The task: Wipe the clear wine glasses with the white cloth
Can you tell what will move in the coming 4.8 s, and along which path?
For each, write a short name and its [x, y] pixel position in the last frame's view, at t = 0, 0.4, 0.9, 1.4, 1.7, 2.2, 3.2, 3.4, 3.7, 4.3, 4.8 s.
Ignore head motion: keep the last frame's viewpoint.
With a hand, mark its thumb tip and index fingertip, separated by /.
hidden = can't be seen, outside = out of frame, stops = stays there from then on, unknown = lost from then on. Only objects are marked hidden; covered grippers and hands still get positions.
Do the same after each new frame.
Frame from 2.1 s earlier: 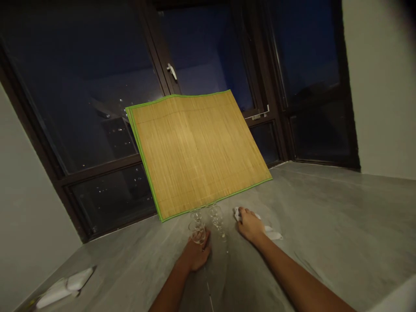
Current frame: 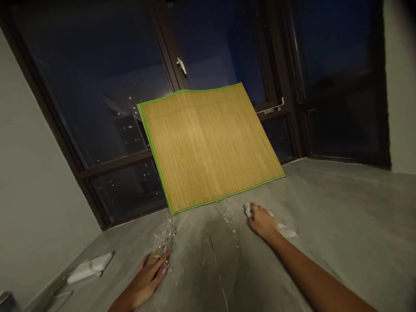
clear wine glass: [229, 218] [229, 218] [229, 218] [225, 218] [205, 223] [190, 228] [184, 229] stops
clear wine glass: [225, 209] [225, 209] [225, 209] [222, 208] [202, 213] [187, 220] [182, 221] hidden hidden hidden hidden

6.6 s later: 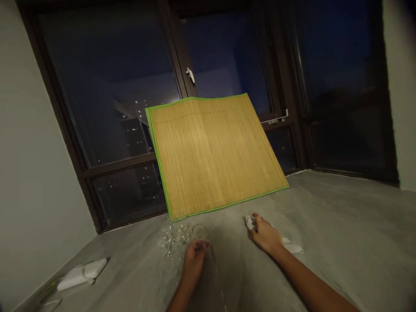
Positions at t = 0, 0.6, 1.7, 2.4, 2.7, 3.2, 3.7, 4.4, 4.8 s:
white cloth: [281, 239] [247, 228] [200, 228] [213, 241] [209, 246] [209, 226] [211, 229] [204, 241] [203, 243]
clear wine glass: [198, 236] [195, 238] [197, 245] [208, 242] [205, 244] [203, 235] [204, 237] [200, 241] [199, 243]
left hand: [207, 242]/[207, 244] [202, 244]/[202, 245] [208, 250]/[211, 250] [203, 257]/[207, 236] [204, 253]/[204, 239] [198, 251]/[199, 241] [196, 252]/[199, 237] [191, 253]/[194, 243] [191, 257]/[195, 246]
right hand: [254, 227]/[253, 215] [252, 233]/[246, 217] [203, 249]/[194, 230] [217, 227]/[216, 215] [215, 232]/[213, 215] [214, 241]/[207, 218] [215, 232]/[218, 210] [211, 255]/[205, 221] [210, 260]/[204, 223]

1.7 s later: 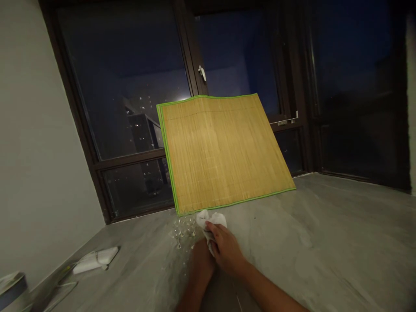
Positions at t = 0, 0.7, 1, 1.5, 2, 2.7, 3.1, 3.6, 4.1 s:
white cloth: [211, 223] [223, 235] [219, 240] [219, 221] [221, 224] [214, 235] [213, 237] [215, 238] [217, 239]
clear wine glass: [207, 238] [217, 237] [214, 238] [211, 230] [213, 232] [208, 236] [208, 237] [211, 237] [215, 239]
left hand: [217, 244]/[220, 244] [212, 250]/[215, 231] [213, 246]/[212, 234] [207, 245]/[207, 236] [205, 245]/[208, 232] [200, 246]/[202, 237] [200, 250]/[203, 240] [205, 254]/[205, 242] [215, 250]/[215, 243]
right hand: [214, 242]/[205, 224] [227, 223]/[225, 211] [225, 226]/[223, 211] [224, 235]/[217, 213] [225, 227]/[228, 206] [221, 249]/[216, 216] [221, 253]/[215, 218] [220, 246]/[214, 220] [222, 230]/[217, 218]

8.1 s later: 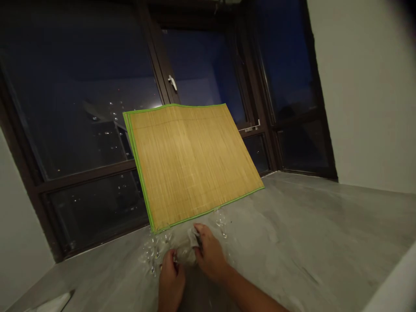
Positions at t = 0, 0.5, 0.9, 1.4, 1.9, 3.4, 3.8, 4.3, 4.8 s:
white cloth: [192, 241] [194, 252] [191, 249] [187, 261] [190, 263] [195, 259] [195, 267] [195, 243] [197, 256]
clear wine glass: [184, 249] [187, 253] [185, 255] [183, 257] [185, 259] [184, 253] [185, 258] [186, 251] [184, 253]
left hand: [180, 262]/[179, 251] [180, 266]/[180, 251] [178, 264]/[180, 252] [178, 264]/[178, 252] [178, 264]/[178, 254] [171, 266]/[175, 249] [174, 269]/[178, 256] [175, 261]/[178, 248] [171, 265]/[175, 249]
right hand: [200, 251]/[193, 227] [201, 256]/[196, 231] [201, 254]/[196, 230] [196, 253]/[194, 234] [197, 251]/[200, 229] [193, 265]/[192, 229] [200, 280]/[192, 232] [204, 251]/[199, 221] [198, 251]/[194, 229]

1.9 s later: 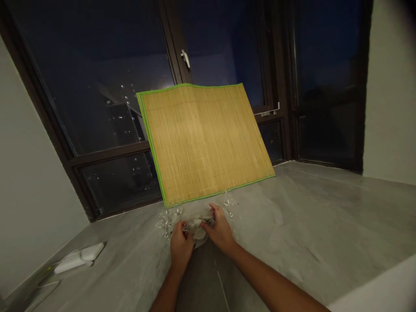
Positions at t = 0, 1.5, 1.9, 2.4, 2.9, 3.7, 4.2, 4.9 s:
white cloth: [199, 232] [203, 229] [204, 235] [204, 217] [205, 228] [205, 231] [205, 235] [203, 230]
clear wine glass: [194, 229] [193, 225] [194, 228] [195, 223] [193, 225] [195, 227] [197, 229] [201, 223]
right hand: [205, 224]/[209, 206] [202, 233]/[201, 205] [207, 246]/[201, 208] [211, 224]/[208, 199] [207, 224]/[204, 206] [204, 222]/[205, 210] [206, 236]/[197, 214] [203, 229]/[201, 211]

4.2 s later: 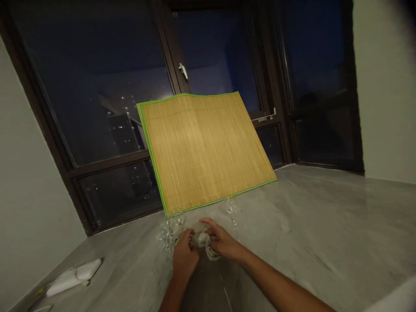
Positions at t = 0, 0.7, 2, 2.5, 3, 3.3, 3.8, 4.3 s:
white cloth: [209, 245] [206, 239] [212, 241] [215, 237] [211, 246] [216, 255] [214, 245] [202, 251]
clear wine glass: [200, 238] [204, 232] [213, 228] [215, 222] [212, 224] [213, 221] [215, 216] [216, 214]
clear wine glass: [164, 236] [164, 236] [164, 236] [161, 236] [162, 236] [164, 234] [167, 234] [186, 235]
left hand: [191, 248]/[197, 234] [190, 234]/[190, 227] [204, 232]/[202, 224] [161, 237]/[155, 235] [169, 237]/[156, 240] [169, 235]/[159, 239] [172, 236]/[166, 236] [189, 242]/[189, 237]
right hand: [209, 246]/[200, 222] [206, 238]/[203, 219] [211, 229]/[217, 210] [217, 226]/[220, 209] [213, 239]/[209, 221] [215, 246]/[210, 226] [214, 237]/[211, 221] [207, 251]/[197, 228]

